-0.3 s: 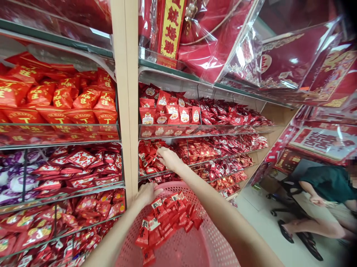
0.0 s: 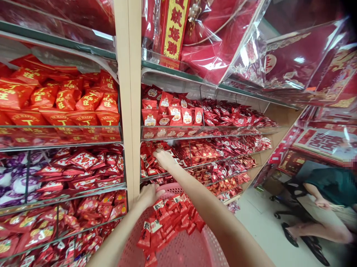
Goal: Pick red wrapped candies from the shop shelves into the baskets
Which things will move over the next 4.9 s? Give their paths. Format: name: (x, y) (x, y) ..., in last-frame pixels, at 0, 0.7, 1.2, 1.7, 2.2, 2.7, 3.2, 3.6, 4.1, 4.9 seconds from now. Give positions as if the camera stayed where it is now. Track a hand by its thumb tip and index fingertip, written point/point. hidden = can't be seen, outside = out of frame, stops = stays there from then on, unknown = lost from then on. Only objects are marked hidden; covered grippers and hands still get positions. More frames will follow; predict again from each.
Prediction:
pink perforated plastic basket: (180, 239) (181, 248) (181, 247) (181, 248) (181, 248) (180, 245) stops
red wrapped candy with white label: hidden (174, 190) (180, 209) hidden hidden hidden hidden hidden hidden hidden
red wrapped candy with white label: hidden hidden hidden hidden hidden hidden hidden hidden (155, 161) (165, 153)
right hand: (159, 157)/(155, 157) (178, 191)/(180, 193) (183, 210)/(186, 211) (181, 199)/(181, 207) (180, 214)/(175, 211) (168, 215)/(169, 215) (155, 159)/(160, 159) (160, 159)/(159, 159) (159, 161)/(158, 163) (175, 151)/(173, 152)

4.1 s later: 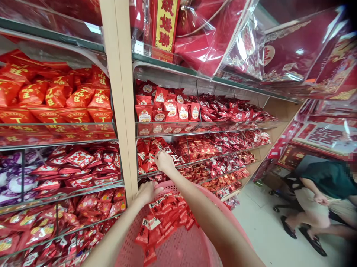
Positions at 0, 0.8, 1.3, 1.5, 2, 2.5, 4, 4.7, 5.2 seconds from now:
pink perforated plastic basket: (180, 237) (178, 239) (180, 241) (179, 240) (179, 241) (178, 238) (180, 237) (179, 246) (178, 244)
red wrapped candy with white label: (153, 159) (162, 150) (181, 191) hidden hidden hidden hidden hidden hidden
right hand: (157, 158)/(156, 161) (172, 148)/(170, 149) (183, 182)/(183, 187) (178, 183)/(179, 187) (176, 208)/(174, 196) (170, 203)/(167, 195) unknown

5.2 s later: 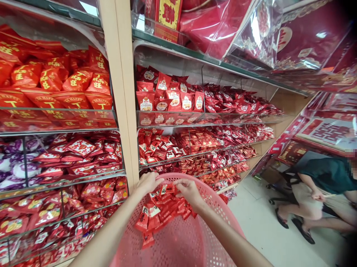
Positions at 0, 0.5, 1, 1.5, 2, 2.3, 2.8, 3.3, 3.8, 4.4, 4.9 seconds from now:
pink perforated plastic basket: (177, 230) (177, 231) (177, 230) (176, 223) (175, 222) (177, 228) (178, 232) (176, 222) (174, 213) (179, 208) (175, 210)
red wrapped candy with white label: hidden hidden hidden hidden hidden (165, 153) (176, 181) hidden hidden hidden hidden
right hand: (176, 185)/(173, 184) (165, 201)/(162, 198) (173, 194)/(168, 189) (164, 144)/(164, 139) (161, 142)/(162, 136) (171, 152)/(174, 151) (182, 182)/(183, 178) (177, 185)/(180, 180) (177, 159)/(177, 162) (150, 149)/(152, 146) (157, 139)/(157, 140)

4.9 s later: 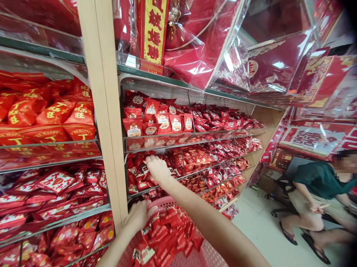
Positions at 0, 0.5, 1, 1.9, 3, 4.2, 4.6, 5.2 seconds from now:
pink perforated plastic basket: (173, 250) (174, 251) outside outside outside (169, 241) (169, 242) outside
red wrapped candy with white label: hidden (171, 187) (180, 208) (153, 265) hidden hidden hidden hidden
left hand: (157, 205)/(151, 210) (157, 204)/(151, 210) (159, 206)/(151, 211) (159, 207)/(152, 212) (158, 206)/(151, 211) (156, 207)/(151, 212) (157, 204)/(152, 208) (169, 208)/(161, 213)
right hand: (149, 161)/(149, 162) (183, 181)/(182, 187) (179, 204)/(179, 207) outside/(149, 260) outside/(136, 255) (148, 155)/(148, 152) unknown

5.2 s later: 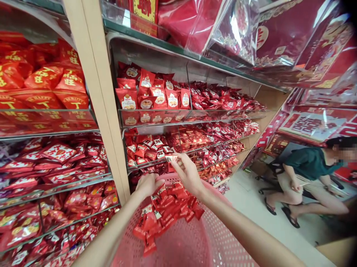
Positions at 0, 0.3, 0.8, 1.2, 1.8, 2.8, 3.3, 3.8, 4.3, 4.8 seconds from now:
pink perforated plastic basket: (177, 232) (182, 237) (187, 234) (179, 220) (173, 216) (180, 242) (183, 244) stops
red wrapped candy with white label: (172, 162) (174, 182) (179, 191) hidden hidden hidden hidden hidden hidden hidden
red wrapped candy with white label: hidden hidden hidden hidden hidden (172, 164) (184, 177) (181, 182) (196, 179) (175, 194)
left hand: (164, 180)/(157, 184) (168, 182)/(161, 186) (171, 185)/(165, 188) (165, 183)/(159, 188) (155, 182)/(149, 186) (163, 182)/(155, 186) (166, 183)/(160, 186) (167, 182)/(160, 186) (168, 181)/(161, 184) (171, 180)/(165, 184)
right hand: (174, 162)/(172, 156) (180, 183)/(182, 178) (181, 190)/(179, 189) (166, 152)/(163, 153) (144, 138)/(142, 135) (173, 167)/(173, 159) (187, 177)/(189, 177) (189, 180)/(188, 180) (198, 176)/(196, 176) (177, 199)/(171, 189)

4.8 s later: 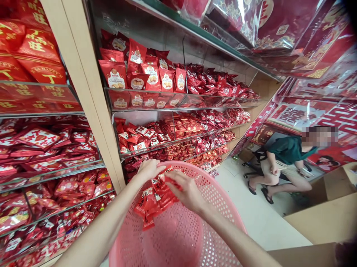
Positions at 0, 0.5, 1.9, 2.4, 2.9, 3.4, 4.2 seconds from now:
pink perforated plastic basket: (176, 221) (178, 217) (164, 213) (167, 218) (170, 222) (172, 223) (174, 224)
red wrapped candy with white label: hidden hidden (135, 128) (161, 158) (156, 181) hidden hidden
left hand: (165, 166)/(159, 170) (165, 165)/(158, 170) (149, 167)/(143, 173) (152, 168)/(146, 173) (156, 166)/(149, 175) (156, 166)/(150, 175) (159, 166)/(152, 175)
right hand: (171, 183)/(165, 174) (157, 191)/(154, 178) (141, 127)/(140, 130) (170, 156)/(171, 159) (161, 182)/(163, 184) (148, 206)/(148, 209) (142, 219)/(145, 211)

